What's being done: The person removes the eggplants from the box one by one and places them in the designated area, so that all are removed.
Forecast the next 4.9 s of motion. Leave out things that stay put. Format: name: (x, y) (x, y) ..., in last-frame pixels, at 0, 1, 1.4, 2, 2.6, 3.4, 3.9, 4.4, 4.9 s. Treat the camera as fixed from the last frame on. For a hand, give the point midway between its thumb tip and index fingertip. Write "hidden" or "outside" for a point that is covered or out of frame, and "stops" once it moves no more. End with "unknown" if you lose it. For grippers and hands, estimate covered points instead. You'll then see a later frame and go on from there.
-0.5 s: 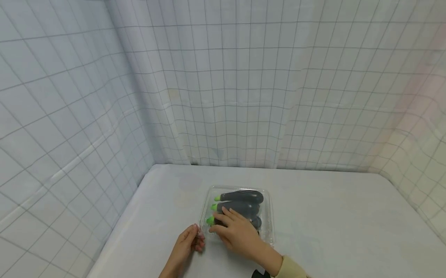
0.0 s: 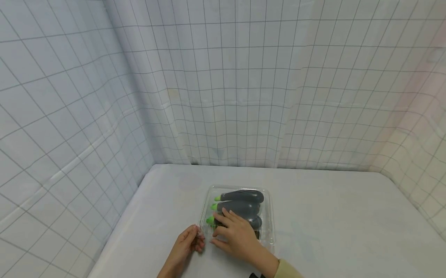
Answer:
right hand: (205, 238) (205, 237) (205, 235) (207, 233) (207, 233) (207, 231) (206, 234) (213, 238) (234, 242)

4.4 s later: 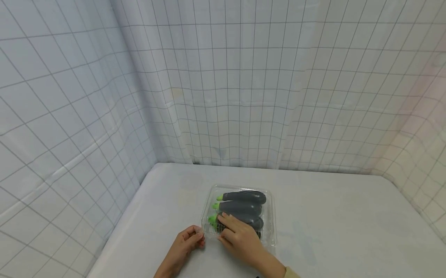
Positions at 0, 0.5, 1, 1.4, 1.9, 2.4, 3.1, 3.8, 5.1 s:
right hand: (214, 237) (234, 242) (250, 243) (252, 245) (255, 243) (257, 243) (257, 242) (256, 247) (260, 242)

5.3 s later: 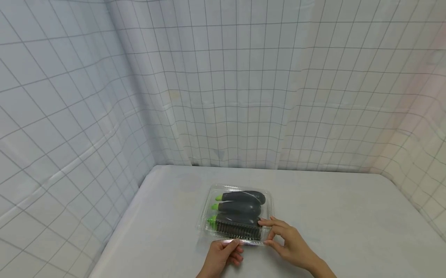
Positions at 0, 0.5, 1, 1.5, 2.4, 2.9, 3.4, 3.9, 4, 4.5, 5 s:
right hand: (259, 242) (259, 242) (260, 241) (261, 241) (260, 243) (260, 237) (260, 225) (261, 215) (261, 213) (265, 200) (264, 188)

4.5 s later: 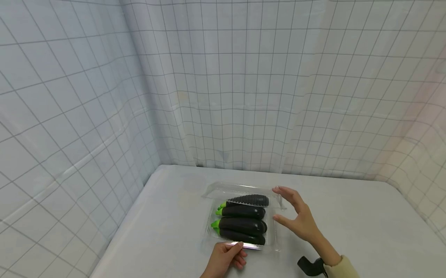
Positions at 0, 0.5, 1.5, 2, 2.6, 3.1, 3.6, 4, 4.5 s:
clear plastic clamshell box: (242, 215) (243, 211) (243, 206) (242, 205) (243, 205) (243, 207) stops
left hand: (238, 248) (238, 249) (238, 248) (237, 249) (238, 249) (238, 248) (237, 247) (221, 250) (200, 235)
right hand: (269, 202) (269, 191) (266, 188) (265, 187) (265, 185) (265, 188) stops

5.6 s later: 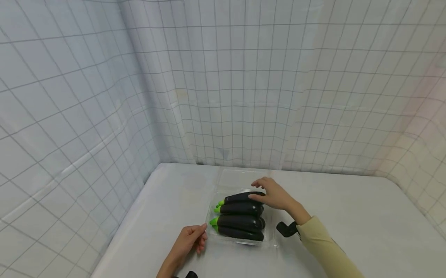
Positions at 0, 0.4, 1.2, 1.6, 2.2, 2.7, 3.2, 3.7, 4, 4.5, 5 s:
dark eggplant with green stem: (245, 198) (244, 198) (244, 197) (244, 196) (246, 191) (250, 186) (264, 179) (281, 180) (290, 183) (295, 192) (294, 195)
right hand: (243, 191) (243, 194) (243, 196) (243, 196) (245, 192) (248, 188) (260, 183) (278, 184) (285, 186) (290, 195) (289, 199)

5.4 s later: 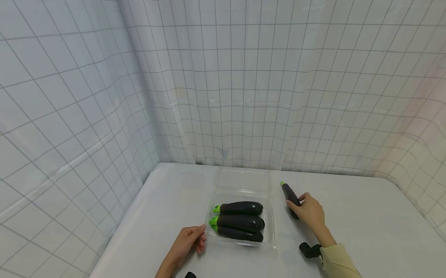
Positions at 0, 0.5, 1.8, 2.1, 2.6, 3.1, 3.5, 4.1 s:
right hand: (287, 202) (286, 203) (283, 202) (284, 198) (266, 193) (243, 201) (238, 208) (236, 207)

